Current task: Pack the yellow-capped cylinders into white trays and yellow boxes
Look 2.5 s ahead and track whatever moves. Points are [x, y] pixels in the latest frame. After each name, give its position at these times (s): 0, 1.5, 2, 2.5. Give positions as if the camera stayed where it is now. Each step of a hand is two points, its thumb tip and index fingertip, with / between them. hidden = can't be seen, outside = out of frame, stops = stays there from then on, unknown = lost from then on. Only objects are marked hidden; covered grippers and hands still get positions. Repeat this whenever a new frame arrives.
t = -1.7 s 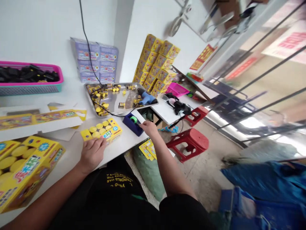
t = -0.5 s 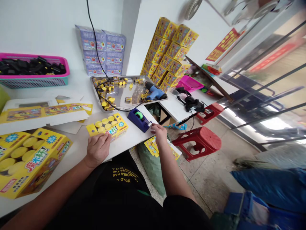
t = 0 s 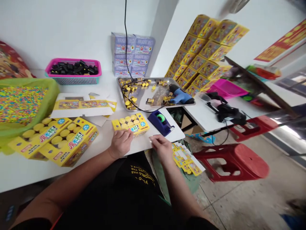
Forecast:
yellow box of capped cylinders: [131, 124] [131, 127] [124, 129] [119, 131]
yellow box of capped cylinders: [69, 141] [69, 141] [77, 140] [76, 137]
left hand: [131, 135]/[135, 134] [138, 143]/[133, 136] [88, 149]/[66, 136] [86, 149]/[71, 136]

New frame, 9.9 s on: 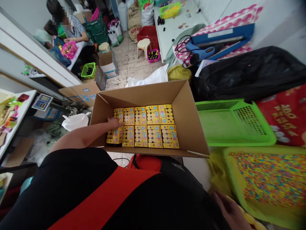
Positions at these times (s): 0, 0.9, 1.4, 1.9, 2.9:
yellow box of capped cylinders: [250, 220] [252, 222] [252, 227] [251, 225] [237, 213]
yellow box of capped cylinders: [114, 134] [116, 134] [113, 132] hidden [121, 136]
right hand: [213, 190]/[215, 193] [212, 186]/[213, 189] [214, 193]/[216, 196] [212, 194]/[214, 194] [250, 226]/[251, 229]

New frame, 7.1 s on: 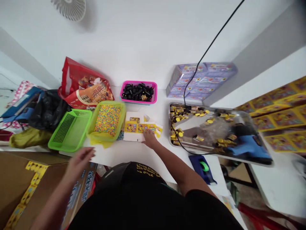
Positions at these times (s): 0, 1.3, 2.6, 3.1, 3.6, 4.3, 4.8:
foldable yellow and white carton: [140, 130] [141, 120] [140, 129] [145, 127] [148, 128] [145, 132] [141, 136]
right hand: [143, 142]/[144, 131] [155, 123]/[152, 123] [142, 131]/[144, 130] [148, 130]/[146, 133] [151, 135]/[151, 133] [146, 139]/[146, 141] unknown

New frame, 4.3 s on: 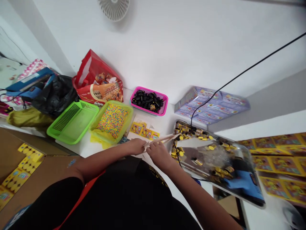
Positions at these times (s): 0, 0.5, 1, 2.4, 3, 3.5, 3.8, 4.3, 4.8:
foldable yellow and white carton: [151, 144] [144, 145] [141, 145] [146, 143] [145, 143] [145, 148] [144, 149] [144, 151] [143, 154]
left hand: [143, 148]/[144, 147] [134, 136]/[135, 132] [132, 136]/[133, 133] [140, 143]/[140, 142] [141, 137]/[140, 134] [140, 136]/[141, 131] [136, 140]/[138, 137] [136, 140]/[139, 138] [140, 137]/[138, 140]

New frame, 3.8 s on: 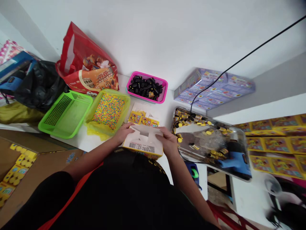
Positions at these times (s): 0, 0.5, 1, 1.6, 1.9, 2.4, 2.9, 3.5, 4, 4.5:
foldable yellow and white carton: [143, 141] [143, 143] [142, 147] [150, 139] [144, 126] [153, 126] [167, 123] stops
handful of yellow-capped cylinders: hidden hidden hidden hidden hidden hidden [200, 129] [191, 120] [185, 128] [188, 129]
left hand: [134, 131]/[136, 128] [134, 131]/[137, 129] [138, 129]/[136, 131] [132, 124]/[134, 123] [137, 127]/[132, 123] [141, 128]/[141, 122] [170, 136]/[168, 136] [179, 121]/[180, 113] [181, 130]/[181, 125] [180, 129]/[181, 126]
right hand: [156, 135]/[155, 130] [149, 141]/[151, 132] [147, 144]/[147, 135] unknown

